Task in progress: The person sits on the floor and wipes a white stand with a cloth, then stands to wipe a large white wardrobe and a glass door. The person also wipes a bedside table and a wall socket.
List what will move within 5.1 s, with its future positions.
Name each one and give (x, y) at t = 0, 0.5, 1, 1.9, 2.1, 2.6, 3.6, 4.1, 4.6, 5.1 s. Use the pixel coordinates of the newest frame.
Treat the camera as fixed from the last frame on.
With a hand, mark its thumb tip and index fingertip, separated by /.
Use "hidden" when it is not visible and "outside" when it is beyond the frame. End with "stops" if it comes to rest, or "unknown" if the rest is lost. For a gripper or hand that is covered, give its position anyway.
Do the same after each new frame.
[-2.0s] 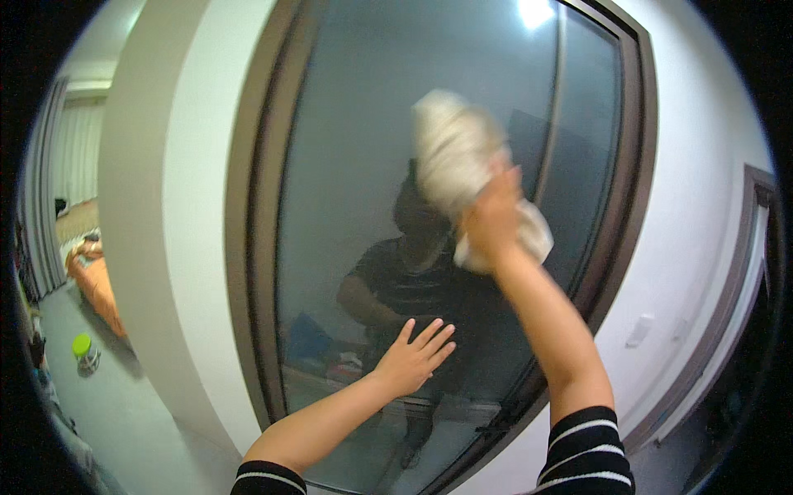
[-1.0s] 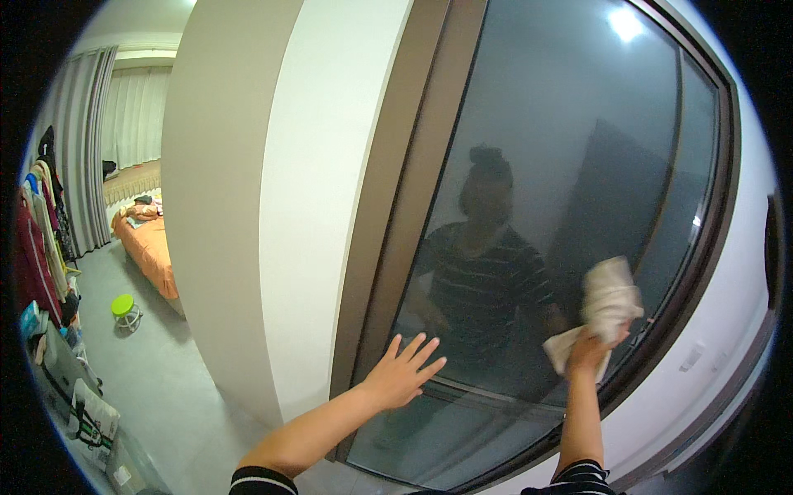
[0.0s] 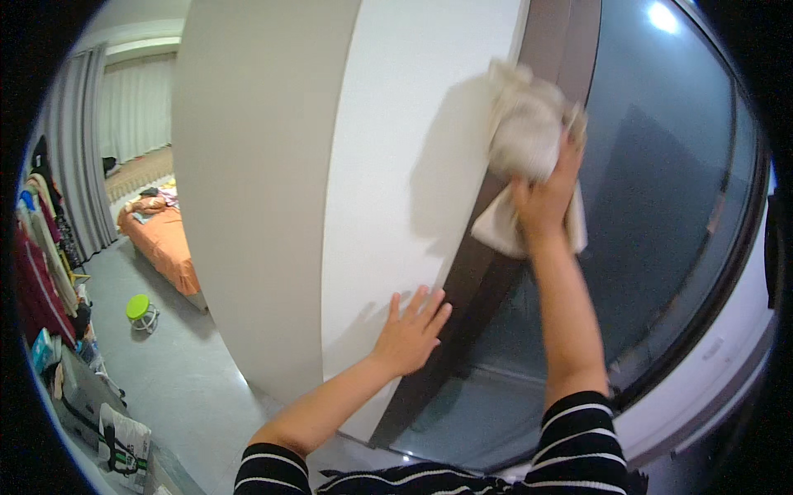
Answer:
off-white cleaning cloth: (530, 151) (505, 231) (387, 391) outside outside (262, 46) (222, 112) outside (218, 18) (167, 146)
left hand: (436, 343)/(446, 307) (392, 391)/(391, 378) (314, 415)/(311, 404) (263, 355)/(260, 345) (262, 331)/(261, 320) (235, 317)/(235, 306) (223, 225)/(211, 194) (238, 229)/(221, 188) (221, 246)/(218, 210) (192, 269)/(187, 236)
right hand: (518, 165)/(537, 128) (488, 248)/(519, 221) (399, 383)/(390, 368) (340, 9)/outside (316, 30)/(325, 23) (278, 59)/(280, 51) (239, 128)/(238, 92) outside (230, 19)/(233, 4) (181, 149)/(179, 138)

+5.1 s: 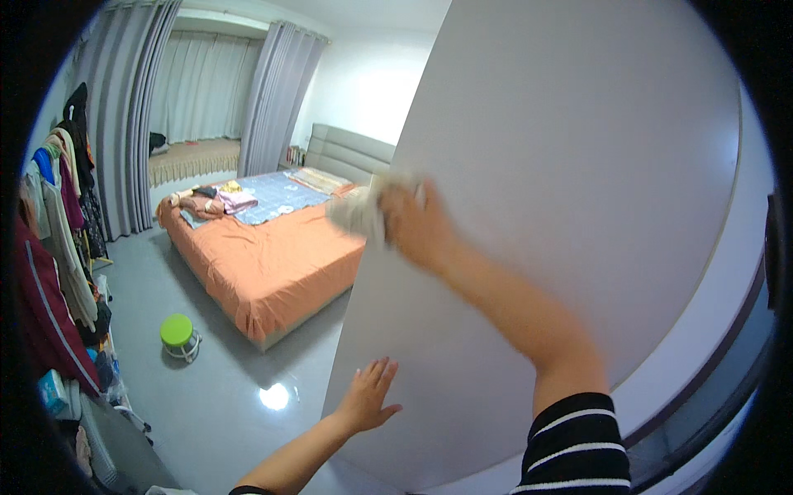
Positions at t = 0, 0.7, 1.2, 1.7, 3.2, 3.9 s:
off-white cleaning cloth: (367, 210) (525, 310) (696, 240) (495, 436) (421, 429) (486, 461)
left hand: (399, 407)/(395, 365) (392, 438)/(388, 401) (445, 448)/(446, 414) (432, 457)/(432, 425) (323, 487)/(314, 469) (349, 481)/(344, 465)
right hand: (404, 230)/(396, 206) (530, 347)/(547, 325) (671, 287)/(689, 263) (507, 444)/(501, 432) (432, 433)/(421, 422) (496, 467)/(484, 462)

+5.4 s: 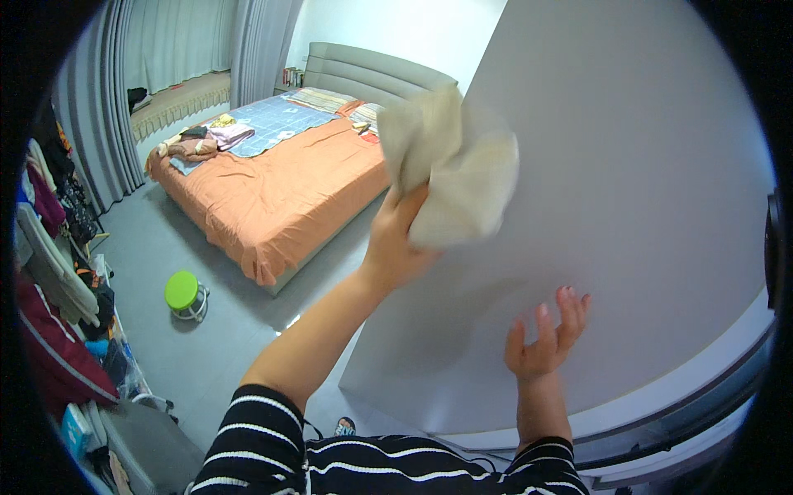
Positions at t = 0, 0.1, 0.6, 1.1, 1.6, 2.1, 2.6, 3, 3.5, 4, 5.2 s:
off-white cleaning cloth: (449, 167) (404, 238) (461, 73) (457, 142) (425, 210) outside (433, 187) (532, 153) hidden (447, 299) (444, 202)
left hand: (434, 244)/(423, 189) (405, 285)/(398, 240) (465, 121)/(464, 100) (446, 138)/(462, 136) (423, 204)/(429, 211) outside/(531, 7) (435, 180)/(442, 189) (531, 215)/(552, 193) unknown
right hand: (520, 322)/(532, 307) (508, 325)/(514, 315) (495, 270)/(519, 252) (488, 257)/(512, 241) (478, 259)/(497, 241) (484, 266)/(505, 242) unknown

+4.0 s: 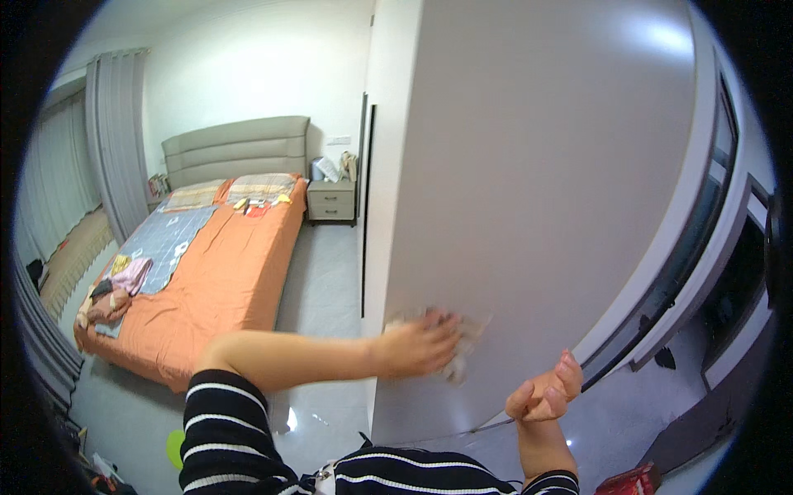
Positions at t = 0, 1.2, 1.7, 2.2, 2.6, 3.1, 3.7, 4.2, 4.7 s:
off-white cleaning cloth: (454, 342) (395, 261) (402, 175) (374, 299) (402, 151) (374, 236) (373, 306) (426, 125) outside
left hand: (442, 350)/(453, 339) (390, 282)/(376, 262) (409, 207)/(392, 182) (380, 297)/(377, 292) (400, 183)/(388, 154) (384, 242)/(383, 236) (364, 307)/(367, 311) (420, 154)/(416, 130) outside
right hand: (527, 384)/(546, 387) (463, 304)/(483, 274) (444, 303)/(481, 271) (366, 297)/(370, 278) (370, 297)/(375, 282) (356, 297)/(366, 282) (359, 291)/(362, 276) (345, 293)/(343, 276) (333, 321)/(327, 312)

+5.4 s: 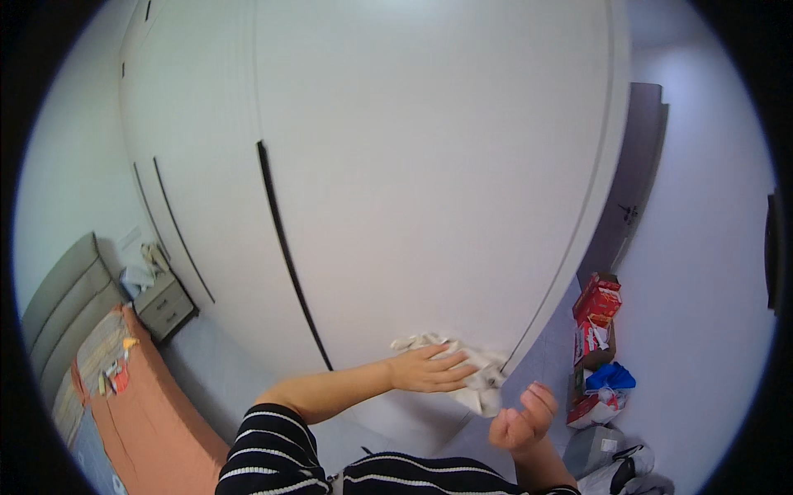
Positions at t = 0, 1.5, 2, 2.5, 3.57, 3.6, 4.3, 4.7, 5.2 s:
off-white cleaning cloth: (461, 368) (396, 398) (427, 332) (558, 260) (349, 340) (352, 357) (311, 327) (252, 8) (243, 31)
left hand: (452, 380)/(466, 377) (318, 408)/(337, 413) (363, 396)/(376, 400) (390, 388)/(398, 392) (328, 403)/(333, 402) (323, 404)/(327, 403) (285, 360)/(282, 346) (266, 266)/(256, 235) (257, 251)/(248, 221)
right hand: (506, 412)/(508, 411) (411, 406)/(397, 399) (428, 374)/(419, 363) (519, 313)/(524, 292) (368, 365)/(357, 359) (372, 377)/(363, 373) (322, 338)/(315, 332) (242, 26)/(245, 14) (257, 37)/(243, 25)

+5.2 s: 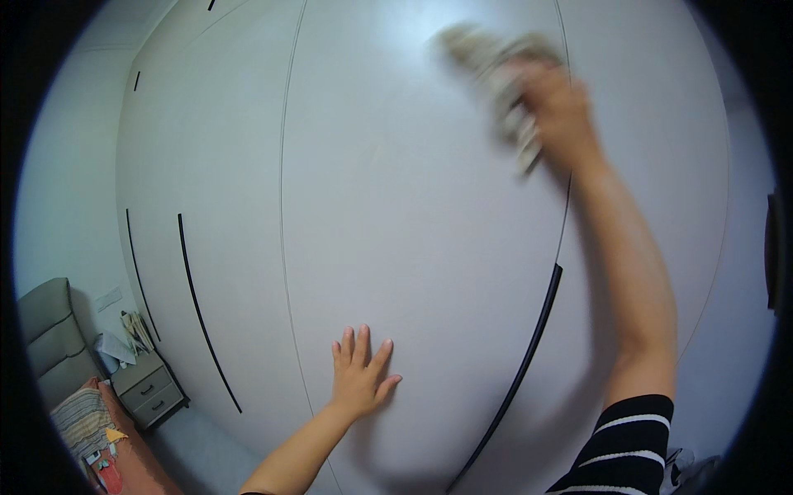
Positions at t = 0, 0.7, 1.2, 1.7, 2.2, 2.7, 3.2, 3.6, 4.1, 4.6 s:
off-white cleaning cloth: (511, 82) (325, 140) (338, 52) (521, 65) (415, 213) (651, 76) (336, 63) (705, 189) (284, 231) (456, 125)
left hand: (397, 378)/(389, 340) (339, 342)/(321, 301) (342, 358)/(330, 311) (341, 366)/(322, 317) (359, 333)/(335, 280) (357, 304)/(337, 256) (344, 309)/(329, 267) (347, 311)/(332, 268) (340, 323)/(333, 285) (327, 330)/(320, 294)
right hand: (532, 105)/(521, 77) (359, 144)/(343, 127) (329, 77)/(326, 56) (493, 69)/(506, 36) (455, 232)/(434, 209) (608, 57)/(638, 46) (354, 89)/(346, 57) (685, 143)/(715, 161) (313, 252)/(283, 231) (419, 150)/(440, 110)

